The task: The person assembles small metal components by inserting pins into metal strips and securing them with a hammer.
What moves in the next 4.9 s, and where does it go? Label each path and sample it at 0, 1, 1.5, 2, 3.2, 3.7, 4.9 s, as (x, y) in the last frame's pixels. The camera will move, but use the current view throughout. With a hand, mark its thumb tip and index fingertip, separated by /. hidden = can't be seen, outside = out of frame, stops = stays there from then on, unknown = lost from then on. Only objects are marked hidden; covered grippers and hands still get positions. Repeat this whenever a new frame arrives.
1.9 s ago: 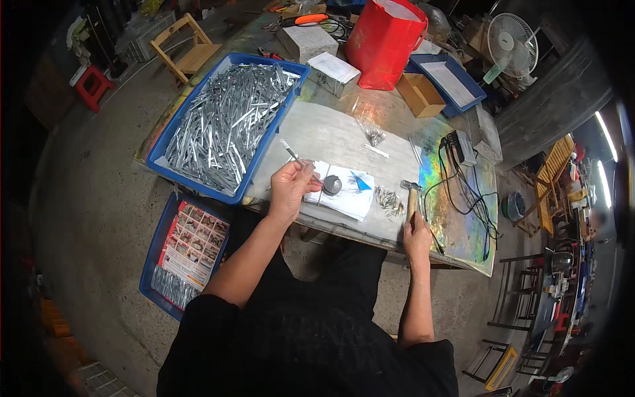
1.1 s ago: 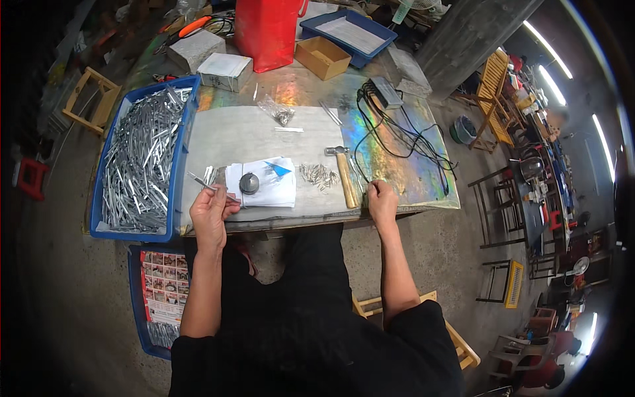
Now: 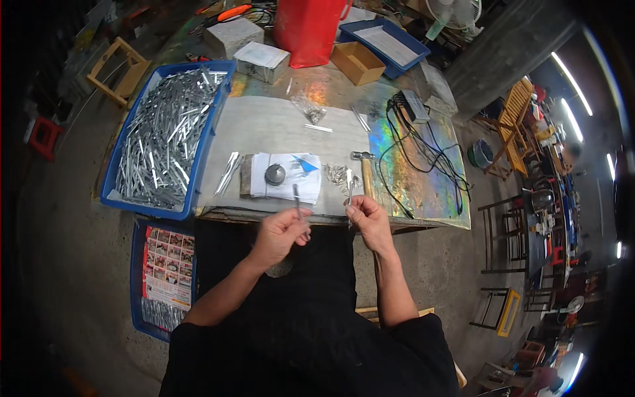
thin metal strip: (298, 205) (305, 218) (304, 218) (304, 216) (303, 183) (309, 183) (256, 187)
thin metal strip: (350, 193) (311, 215) (311, 216) (308, 214) (309, 182) (315, 182) (380, 185)
left hand: (306, 223)/(312, 214) (309, 235)/(313, 213) (310, 236)/(313, 217) (307, 233)/(312, 215) (310, 198)/(316, 187) (316, 203)/(323, 189) (263, 204)/(265, 188)
right hand: (349, 207)/(348, 207) (313, 230)/(310, 227) (313, 232)/(310, 230) (311, 227)/(307, 228) (312, 193)/(308, 197) (318, 196)/(314, 201) (381, 192)/(382, 193)

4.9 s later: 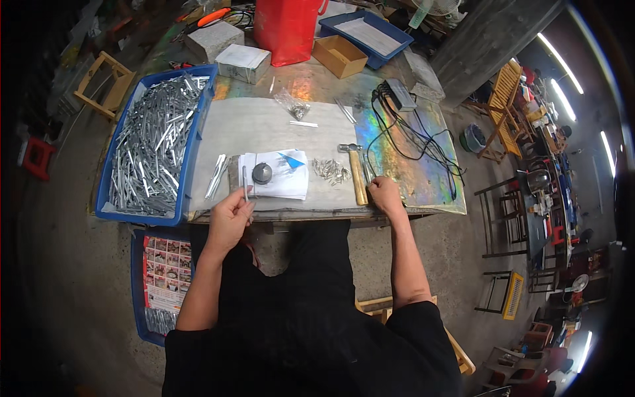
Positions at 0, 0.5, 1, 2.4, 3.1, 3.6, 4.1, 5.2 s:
thin metal strip: (245, 188) (217, 173) (219, 166) (211, 174) stops
thin metal strip: hidden hidden hidden hidden (260, 208) (271, 215) (270, 212) (261, 205)
left hand: (252, 204)/(253, 188) (219, 193)/(215, 186) (212, 180)/(213, 178) (143, 188)/(145, 184) (269, 216)/(269, 216) (279, 222)/(282, 222) (279, 222)/(280, 222) (272, 213)/(274, 212)
right hand: (372, 183)/(373, 184) (376, 181)/(379, 181) (376, 183)/(376, 181) (343, 194)/(343, 193) (274, 231)/(272, 237) (296, 229)/(290, 235) (344, 188)/(345, 189) (291, 227)/(288, 219)

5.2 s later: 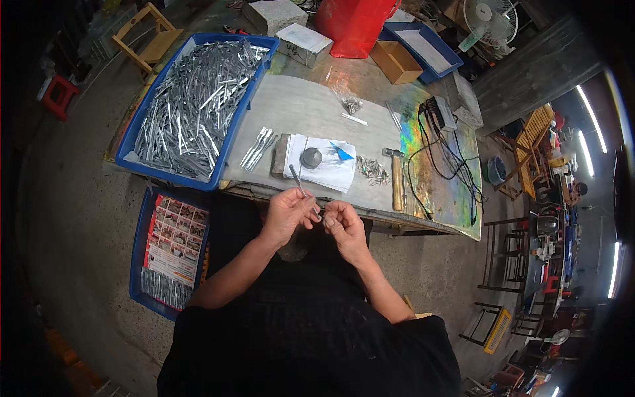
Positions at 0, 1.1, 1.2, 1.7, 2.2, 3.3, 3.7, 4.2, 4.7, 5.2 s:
wooden-handled ball-peen hammer: (397, 176) (397, 176) (397, 176) (397, 176) (397, 173) (400, 166) (388, 158) (460, 131) (474, 126) (476, 126)
thin metal strip: (303, 189) (298, 191) (297, 190) (284, 163) (303, 140) (320, 150) (322, 150) stops
left hand: (313, 199)/(314, 198) (309, 197)/(311, 198) (308, 195)/(310, 197) (300, 169)/(302, 174) (312, 146)/(313, 148) (322, 153)/(317, 155) stops
right hand: (327, 216)/(326, 208) (323, 209)/(330, 200) (323, 207)/(331, 198) (344, 202)/(339, 199) (397, 190)/(400, 188) (402, 185)/(401, 183) (391, 193)/(398, 164) (439, 180)/(458, 140) (443, 182)/(459, 139) (446, 180)/(458, 138)

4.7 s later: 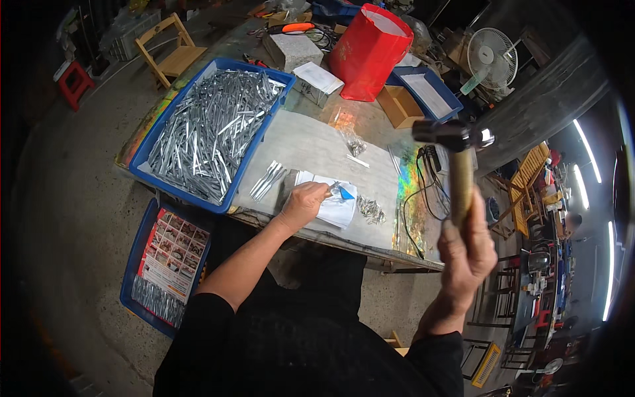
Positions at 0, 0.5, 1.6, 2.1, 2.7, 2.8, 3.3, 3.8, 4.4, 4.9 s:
wooden-handled ball-peen hammer: (460, 175) (462, 174) (390, 211) stops
thin metal strip: (330, 189) (328, 188) (312, 175) (291, 168) (273, 161) (269, 168) (269, 171) (262, 177) stops
left hand: (326, 192)/(323, 192) (324, 192)/(322, 191) (317, 183)/(317, 183) (304, 173)/(305, 177) (279, 174)/(277, 176) (268, 180)/(263, 180) (264, 186)/(261, 186) (224, 173)/(220, 171) (213, 180)/(215, 177) (213, 174)/(214, 174)
right hand: (432, 221)/(447, 185) (434, 220)/(446, 184) (391, 223)/(390, 213) (386, 232)/(393, 224) (397, 235)/(401, 226) (392, 235)/(396, 227) (387, 238)/(388, 231) (333, 202)/(340, 184) (319, 199)/(327, 175) (319, 199)/(330, 175)

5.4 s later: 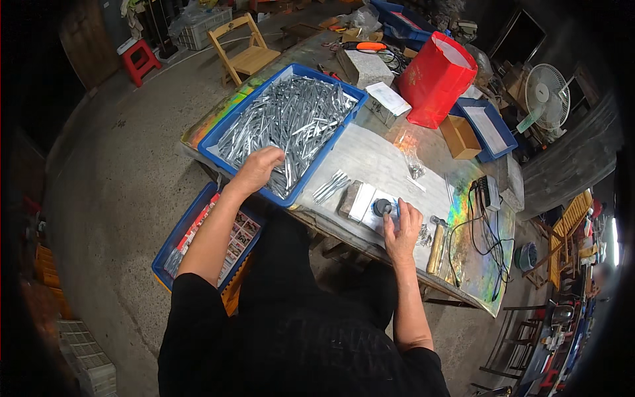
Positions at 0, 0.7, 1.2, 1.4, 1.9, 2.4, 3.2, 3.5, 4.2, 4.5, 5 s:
thin metal strip: hidden (337, 207) (359, 235) (358, 239) (356, 234) (358, 235) (356, 227) (356, 230) (354, 232) (354, 232) (356, 224)
left hand: (279, 161)/(281, 159) (329, 186)/(328, 185) (361, 242)/(366, 242) (362, 243)/(364, 247) (360, 240)/(360, 245) (361, 246)/(363, 244) (362, 232)/(364, 233) (361, 235)/(364, 234) (361, 237)/(362, 238) (362, 240)/(364, 241) (362, 229)/(363, 233)
right hand: (389, 217)/(402, 199) (357, 234)/(354, 229) (367, 251)/(358, 257) (379, 257)/(373, 257) (420, 247)/(421, 247) (422, 248)/(424, 247) (371, 256)/(374, 248) (370, 256)/(374, 249) (370, 255)/(376, 250) (369, 255)/(376, 248) (374, 248)/(380, 240)

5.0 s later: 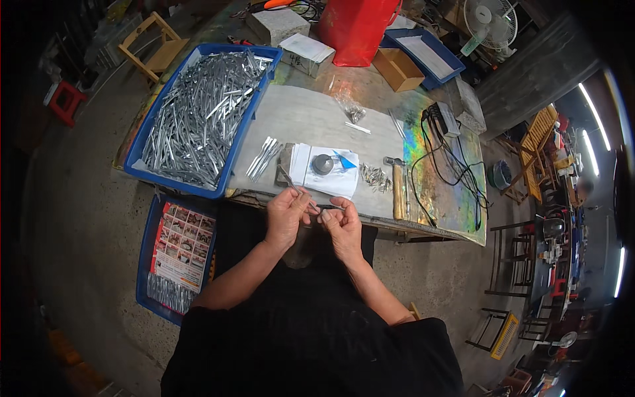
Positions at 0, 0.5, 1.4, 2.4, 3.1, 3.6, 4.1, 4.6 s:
wooden-handled ball-peen hammer: (398, 185) (398, 185) (398, 182) (394, 163) (404, 133) (402, 135) (386, 151) (402, 178)
thin metal strip: (299, 191) (313, 145) (312, 145) (333, 156) (335, 157) (337, 157) (338, 155) (333, 152)
left hand: (307, 194)/(309, 198) (323, 153)/(323, 157) (322, 152)/(324, 153) (331, 162)/(329, 160) stops
right hand: (326, 211)/(331, 199) (347, 218)/(346, 211) (401, 199)/(407, 192) (396, 198)/(404, 164) (418, 182)/(423, 141) (417, 184)/(421, 144) (402, 191)/(404, 157) (402, 191)/(406, 177)

